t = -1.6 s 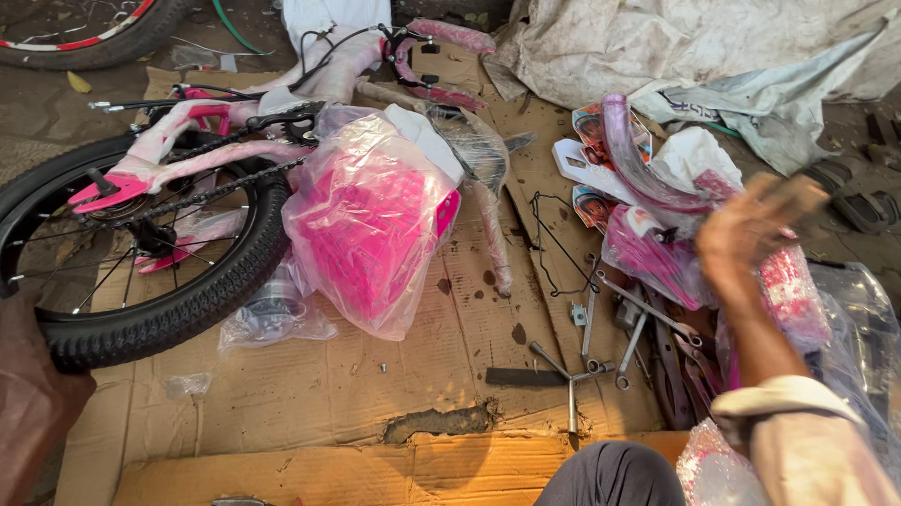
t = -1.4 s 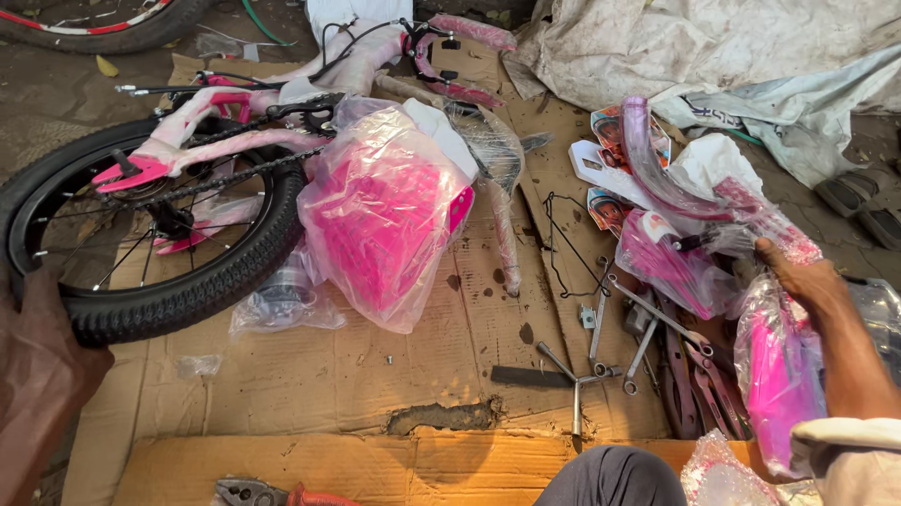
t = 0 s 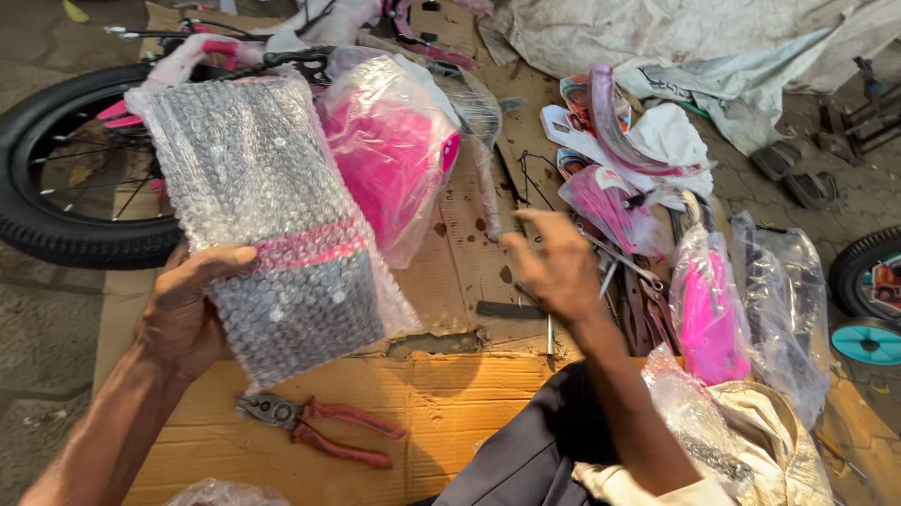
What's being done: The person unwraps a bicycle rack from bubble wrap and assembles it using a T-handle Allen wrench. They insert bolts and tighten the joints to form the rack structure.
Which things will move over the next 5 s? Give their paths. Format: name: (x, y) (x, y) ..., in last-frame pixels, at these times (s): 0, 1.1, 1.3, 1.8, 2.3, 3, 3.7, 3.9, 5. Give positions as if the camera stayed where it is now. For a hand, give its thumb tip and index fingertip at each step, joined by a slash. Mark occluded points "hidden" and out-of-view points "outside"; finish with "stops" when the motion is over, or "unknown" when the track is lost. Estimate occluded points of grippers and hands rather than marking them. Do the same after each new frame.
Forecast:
bubble-wrapped rack seat pad: (270, 225) (307, 234) (301, 234) (284, 247) (292, 239) (298, 209) (311, 217) (301, 215) (289, 226)
pink backrest in plastic bag: (708, 302) (511, 204) stops
clear plastic bag: (781, 312) (781, 312) (803, 316) (767, 299) (782, 123) (215, 407) outside stops
black metal rack frame: (788, 302) (788, 302) (788, 302) (773, 292) (743, 246) (742, 269) (742, 269) (742, 269) (732, 229)
left hand: (240, 257)/(261, 236) (290, 257)/(287, 241) (283, 261)/(281, 253) (266, 273)/(273, 265) (284, 261)/(280, 256) (294, 264)/(293, 247) (304, 261)/(292, 256) (294, 261)/(279, 254) (264, 260)/(267, 252)
right hand: (516, 243)/(529, 219) (578, 175)/(598, 153) (730, 268)/(791, 250) (722, 293)/(768, 281) (810, 159)/(887, 116) (403, 454)/(393, 382) (360, 431)/(328, 387) (642, 239)/(640, 215) (707, 238)/(706, 217)

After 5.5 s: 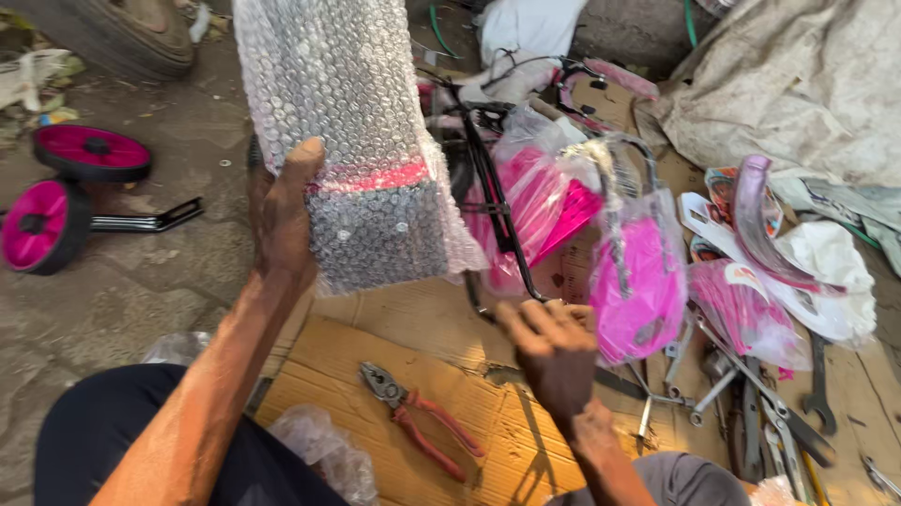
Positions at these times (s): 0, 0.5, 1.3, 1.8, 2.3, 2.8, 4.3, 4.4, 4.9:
bubble-wrapped rack seat pad: (352, 141) (439, 170) (529, 217) (465, 234) (453, 234) (443, 245) stops
black metal rack frame: (500, 218) (471, 366) (511, 378) stops
left hand: (316, 153)/(314, 123) (387, 183)/(413, 177) (506, 226)/(497, 174) (451, 181)/(450, 205) (443, 190)/(450, 188) (446, 209)/(450, 214) (434, 230)/(444, 218) (437, 232)/(446, 220) (431, 225)/(443, 217)
right hand: (528, 324)/(508, 300) (464, 305)/(490, 264) (621, 177)/(591, 153) (512, 201)/(535, 163) (466, 221)/(478, 183) (463, 216)/(466, 196) (498, 225)/(498, 219) (504, 217)/(505, 216) (495, 220)/(495, 216)

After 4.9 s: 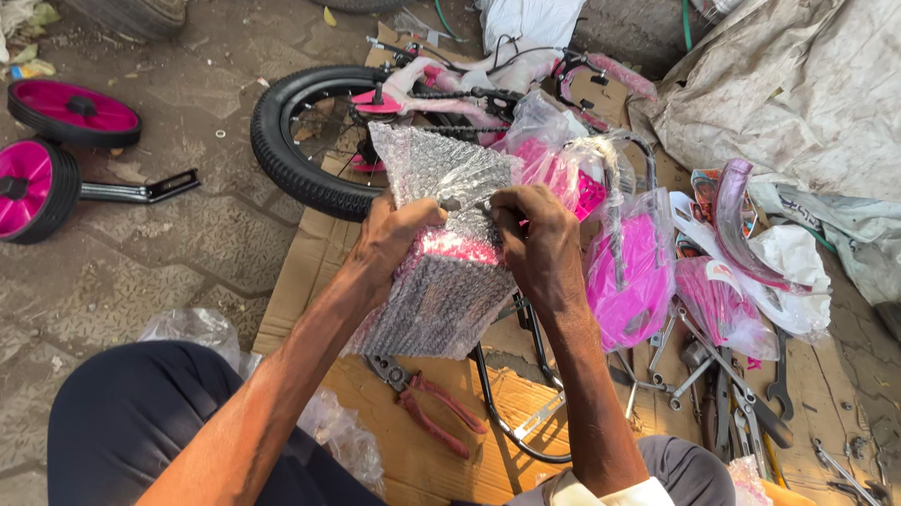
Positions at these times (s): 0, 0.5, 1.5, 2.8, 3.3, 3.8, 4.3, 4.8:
bubble-wrapped rack seat pad: (441, 242) (448, 244) (446, 253) (436, 249) (436, 249) (411, 158) (352, 112) (425, 173)
black metal rack frame: (514, 358) (514, 358) (514, 358) (514, 358) (514, 358) (514, 358) (503, 308) (501, 324)
left hand: (434, 214)/(443, 206) (437, 218)/(443, 212) (438, 209)/(452, 214) (423, 189)/(441, 207) (433, 186)/(451, 197) (335, 96)/(356, 88) (240, 41)/(269, 34) (369, 98)/(376, 92)
right hand: (497, 209)/(497, 206) (493, 218)/(496, 208) (463, 205)/(466, 202) (452, 207)/(460, 199) (473, 199)/(458, 181) (597, 214)/(588, 219) (518, 385)/(525, 348) (564, 453)/(561, 437)

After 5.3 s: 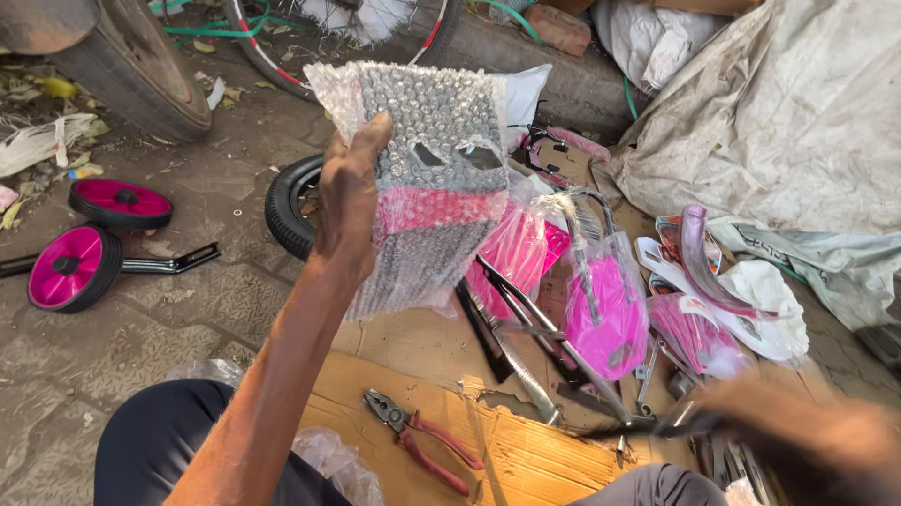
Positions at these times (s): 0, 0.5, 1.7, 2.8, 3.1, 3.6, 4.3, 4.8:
bubble-wrapped rack seat pad: (422, 186) (474, 232) (456, 191) (453, 175) (459, 185) (475, 197) (476, 193) (476, 186)
black metal rack frame: (549, 358) (498, 238) (423, 185) (422, 181) (424, 191) (454, 195) (469, 201) (477, 202)
left hand: (382, 122)/(374, 122) (452, 172)/(418, 178) (397, 135)/(415, 126) (393, 113)/(386, 106) (404, 131)/(394, 129) (424, 145)/(406, 143) (424, 144)/(432, 132) (474, 200)/(410, 160)
right hand: (700, 353)/(690, 335) (506, 150)/(503, 140) (448, 98)/(444, 77) (461, 87)/(471, 79) (470, 96)/(480, 89) (493, 101)/(500, 109) (493, 97)/(524, 82) (512, 91)/(521, 107)

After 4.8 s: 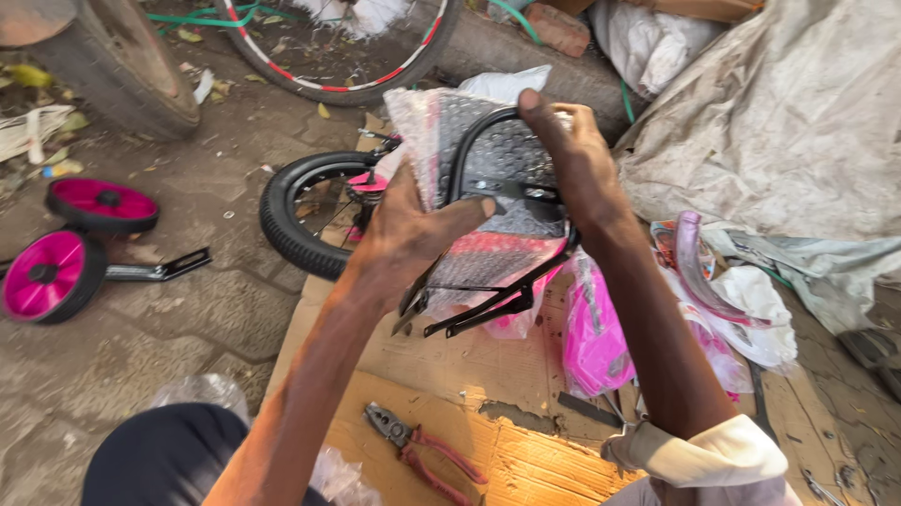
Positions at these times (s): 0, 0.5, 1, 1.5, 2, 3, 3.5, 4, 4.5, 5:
bubble-wrapped rack seat pad: (486, 197) (492, 206) (541, 210) (577, 223) (579, 230) (565, 210) (573, 211) (584, 216) (578, 213) (576, 215)
black metal rack frame: (504, 228) (506, 237) (544, 243) (579, 259) (578, 266) (572, 249) (575, 249) (587, 257) stops
small silver bolt: hidden hidden hidden hidden hidden hidden (678, 219) (628, 211) (627, 209) (615, 208)
left hand: (485, 214)/(413, 166) (476, 225)/(465, 189) (533, 228)/(515, 203) (568, 235)/(555, 226) (573, 244)/(531, 227) (554, 227)/(533, 210) (568, 223)/(527, 187) (575, 227)/(554, 213) (572, 217)/(547, 207) (574, 223)/(556, 209)
right hand: (533, 97)/(535, 112) (547, 111)/(526, 129) (607, 121)/(568, 138) (643, 128)/(598, 150) (652, 138)/(602, 158) (616, 326)/(606, 316) (695, 222)/(685, 211) (637, 225)/(630, 202) (638, 222)/(632, 199) (620, 216)/(625, 201)

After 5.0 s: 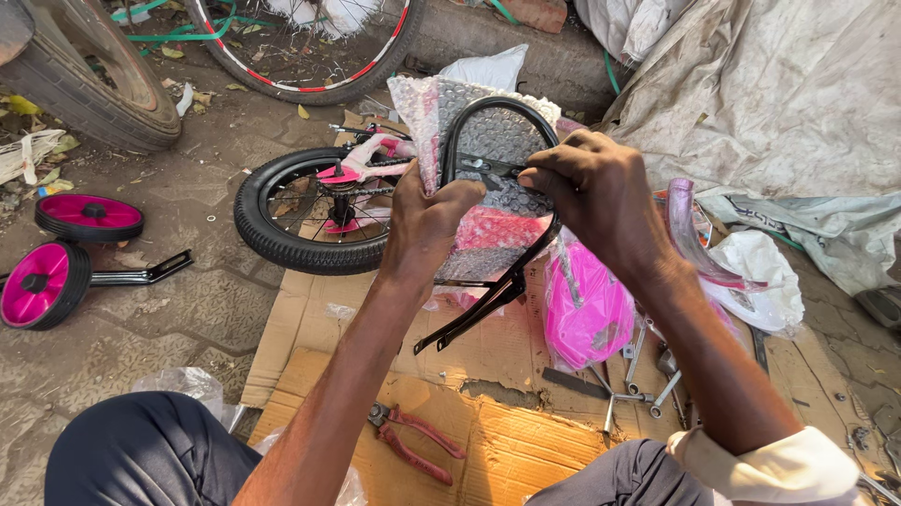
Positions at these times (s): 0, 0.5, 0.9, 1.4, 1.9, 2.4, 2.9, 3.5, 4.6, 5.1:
bubble-wrapped rack seat pad: (483, 180) (479, 176) (477, 177) (475, 175) (475, 176) (473, 174) (466, 177) (469, 176) (439, 189) (469, 183)
black metal rack frame: (493, 222) (489, 218) (489, 219) (486, 217) (485, 218) (484, 215) (477, 217) (478, 217) (444, 221) (477, 220)
small silver bolt: (521, 170) (525, 168) (525, 169) (521, 165) (520, 167) (509, 163) (512, 168) (515, 165) (481, 181) (509, 174)
left hand: (477, 187)/(468, 177) (471, 186)/(462, 174) (469, 187)/(460, 176) (465, 183)/(454, 175) (465, 187)/(458, 179) (461, 183)/(453, 178) (459, 184)/(453, 176) (461, 185)/(455, 183) (413, 206)/(395, 185) (446, 195)/(440, 183)
right hand: (525, 177)/(531, 162) (507, 186)/(526, 153) (510, 182)/(522, 168) (512, 195)/(534, 162) (513, 188)/(533, 174) (509, 162)/(526, 174) (506, 174)/(522, 154) (517, 176)/(527, 155) (511, 212)/(511, 184) (577, 209)/(565, 188)

